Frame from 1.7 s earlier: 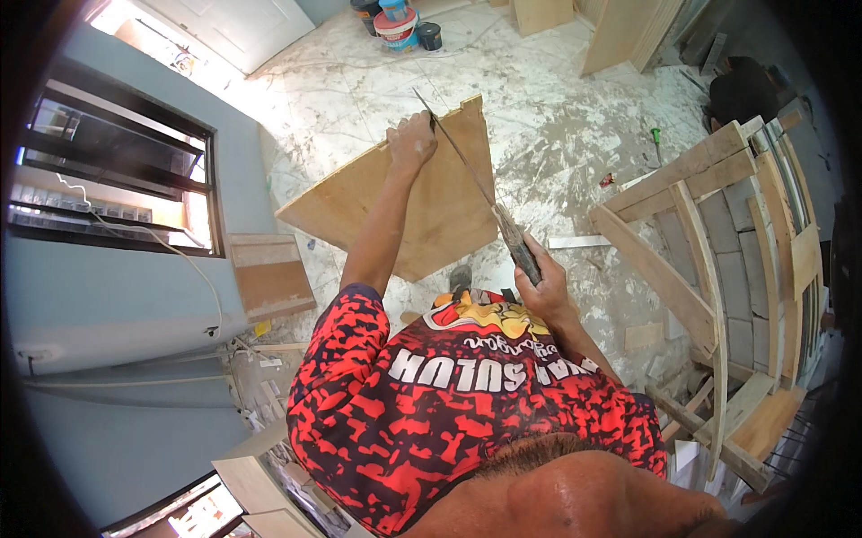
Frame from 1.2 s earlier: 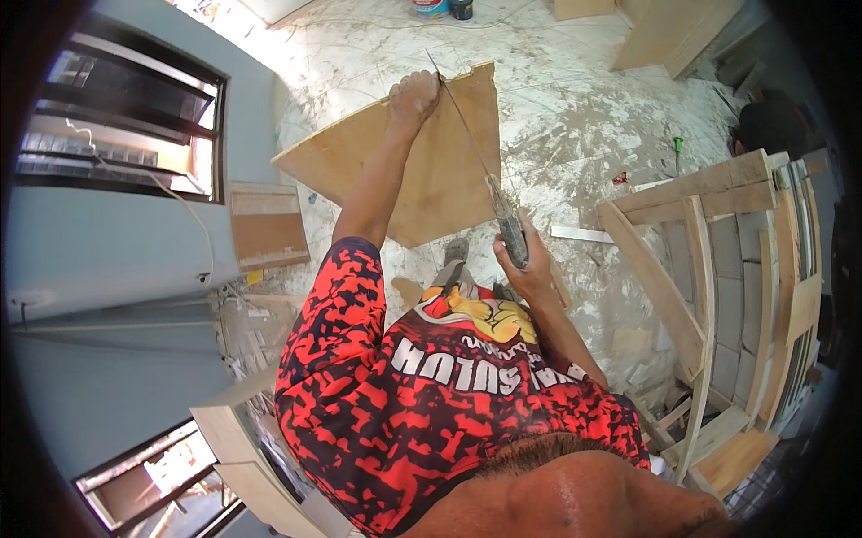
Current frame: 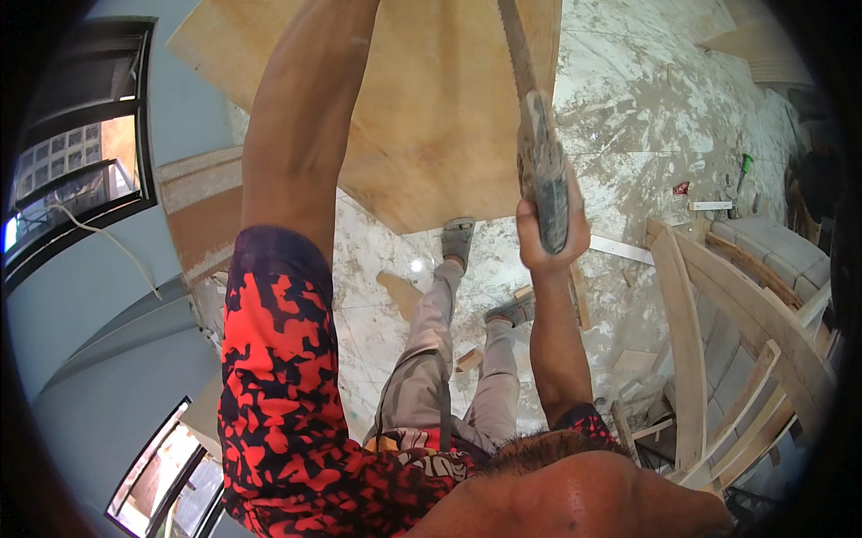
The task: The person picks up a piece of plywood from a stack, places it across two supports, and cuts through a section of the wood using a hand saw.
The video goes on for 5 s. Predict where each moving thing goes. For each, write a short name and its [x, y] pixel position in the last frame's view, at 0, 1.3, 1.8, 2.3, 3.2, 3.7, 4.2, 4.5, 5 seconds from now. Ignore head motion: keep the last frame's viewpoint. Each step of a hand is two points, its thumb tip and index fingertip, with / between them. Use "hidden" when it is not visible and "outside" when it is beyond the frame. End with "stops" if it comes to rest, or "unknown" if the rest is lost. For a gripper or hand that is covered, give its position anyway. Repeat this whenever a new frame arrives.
large plywood sheet: [397, 87] [384, 77] [383, 70] [383, 65] [385, 60] [381, 56] [372, 53] stops
hand saw with gray handle: [527, 83] [507, 31] [512, 83] [501, 84] [480, 64] [503, 76] [477, 52] [471, 48] [470, 24]
right hand: [525, 201]/[563, 160] [525, 185]/[562, 132] [526, 186]/[562, 136] [516, 190]/[547, 148] [492, 148]/[515, 116] [508, 153]/[535, 124] [492, 132]/[516, 96] [485, 118]/[508, 83] [482, 90]/[506, 57]

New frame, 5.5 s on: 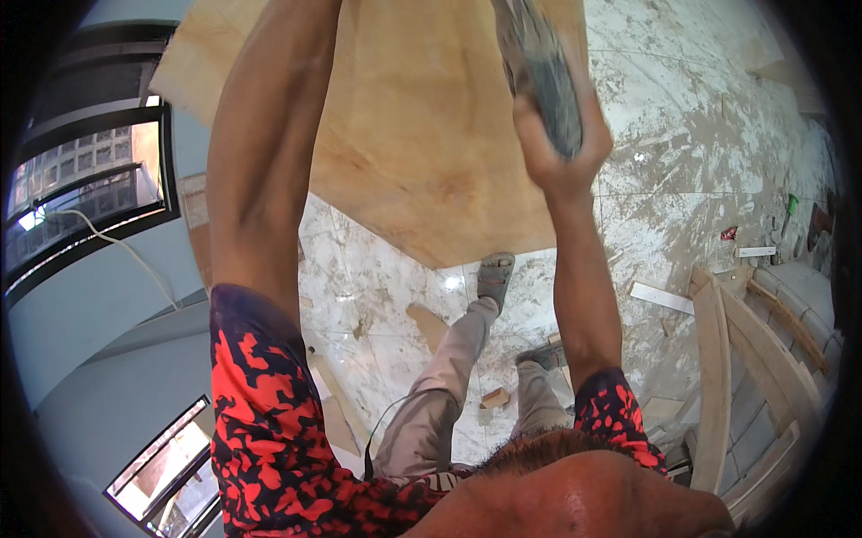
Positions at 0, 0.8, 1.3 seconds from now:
hand saw with gray handle: [523, 24] [516, 23] [543, 140]
right hand: [544, 144]/[571, 97] [540, 175]/[577, 124] [546, 194]/[575, 155]

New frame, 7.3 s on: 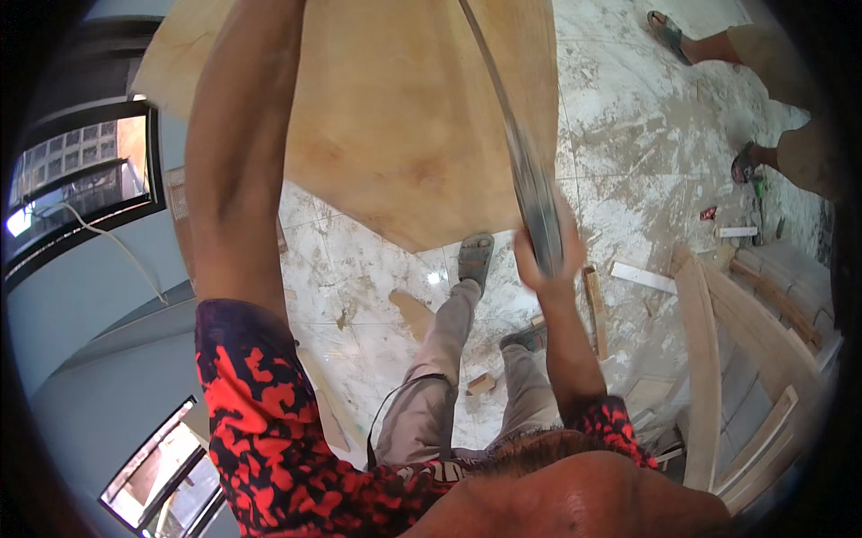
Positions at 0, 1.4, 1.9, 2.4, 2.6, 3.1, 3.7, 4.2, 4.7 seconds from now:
large plywood sheet: hidden hidden hidden [373, 94] [384, 80] [458, 214] [483, 515] [542, 485] [739, 517]
hand saw with gray handle: [509, 118] [508, 73] [492, 78] [511, 143] [571, 329] [637, 468] [644, 527] outside hidden
right hand: [521, 204]/[552, 154] [512, 177]/[543, 136] [512, 191]/[536, 158] [523, 241]/[546, 208] [567, 378]/[583, 352] [592, 447]/[609, 437] [635, 475]/[644, 464] outside [728, 496]/[731, 490]

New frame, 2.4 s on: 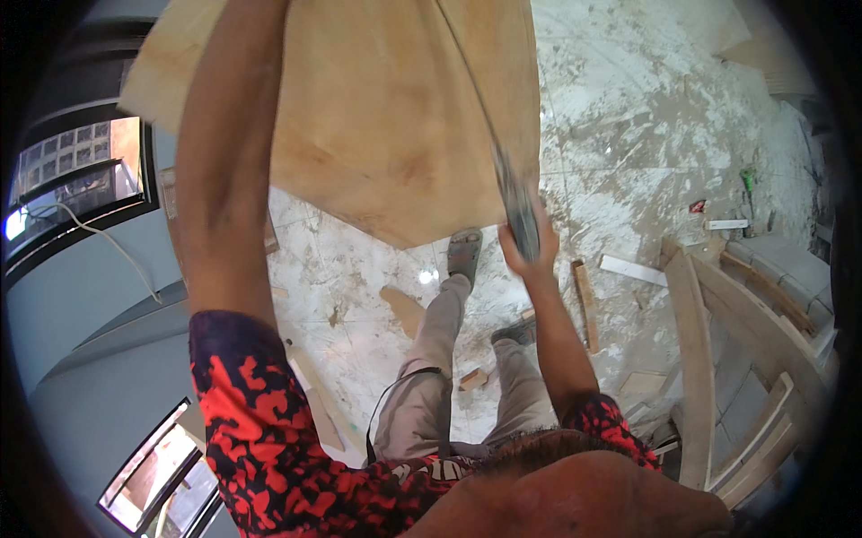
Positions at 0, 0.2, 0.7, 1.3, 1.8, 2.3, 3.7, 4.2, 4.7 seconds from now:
large plywood sheet: [361, 91] [371, 78] [439, 197] [473, 496] [527, 459] [736, 496] outside outside outside
hand saw with gray handle: [492, 134] [555, 311] [624, 442] [639, 500] outside [760, 478] [759, 498] stops
left hand: outside outside outside [479, 495]/[485, 492] [599, 420]/[638, 372] unknown
right hand: [508, 232]/[531, 199] [556, 367]/[572, 341] [584, 437]/[601, 427] [628, 464]/[637, 453] outside [725, 485]/[727, 478] outside outside outside

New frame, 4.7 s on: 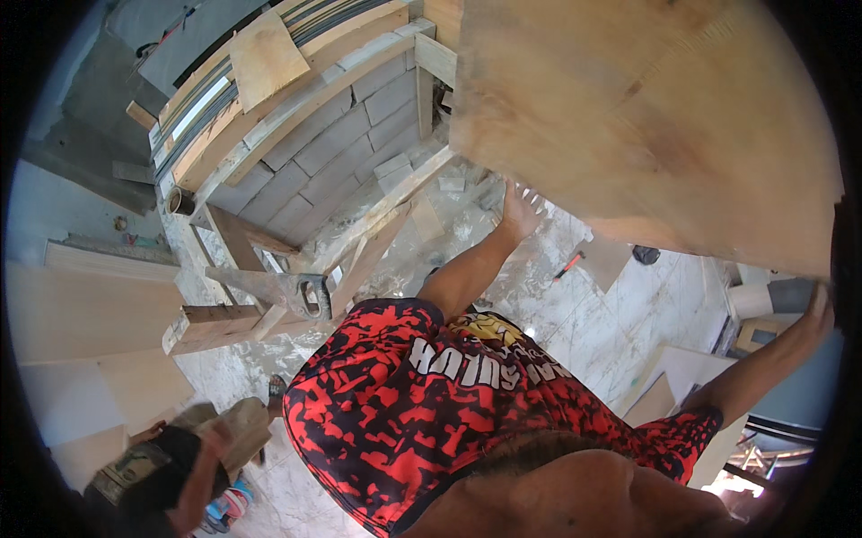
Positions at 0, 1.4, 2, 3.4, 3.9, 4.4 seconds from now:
large plywood sheet: [653, 121] outside outside [359, 103] [388, 111] [386, 100]
left hand: [507, 175]/[526, 182] [105, 126]/[63, 133] unknown
right hand: [802, 276]/[804, 264] outside [414, 15]/[405, 20] [446, 135]/[434, 137] [465, 130]/[454, 132] [484, 117]/[477, 114]

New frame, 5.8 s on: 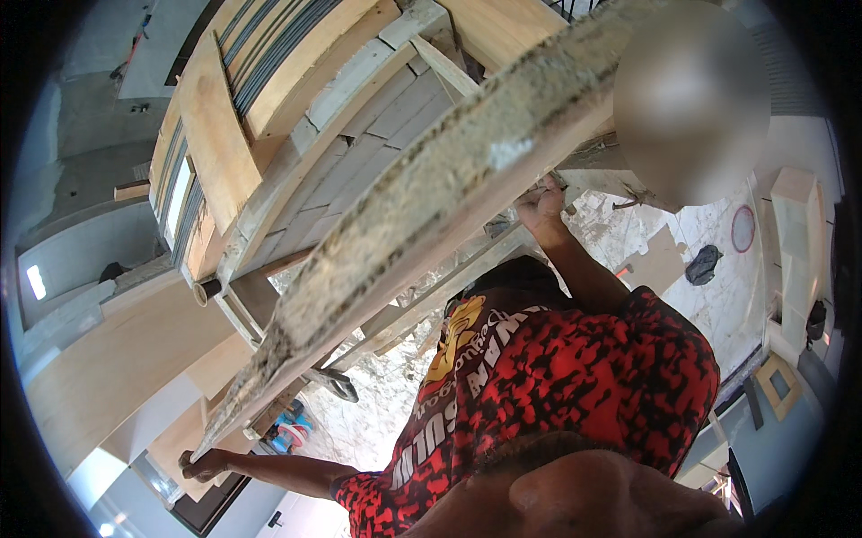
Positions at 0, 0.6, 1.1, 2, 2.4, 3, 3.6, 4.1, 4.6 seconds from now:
large plywood sheet: [424, 222] [321, 176] [255, 169] [241, 110] [218, 474] [314, 504] outside [431, 522] [466, 510]
hand saw with gray handle: [323, 379] [323, 379] [323, 379] [323, 379] [323, 379] [323, 379] [323, 379] [323, 379] [294, 397]
left hand: [181, 476]/[187, 451] [162, 471]/[169, 441] [143, 479]/[151, 449] unknown
right hand: [546, 174]/[534, 163] [521, 130]/[510, 119] [507, 95]/[493, 86] [432, 22]/[411, 16] [276, 6]/[251, 14] [132, 464]/[132, 437] outside outside [314, 396]/[286, 385]

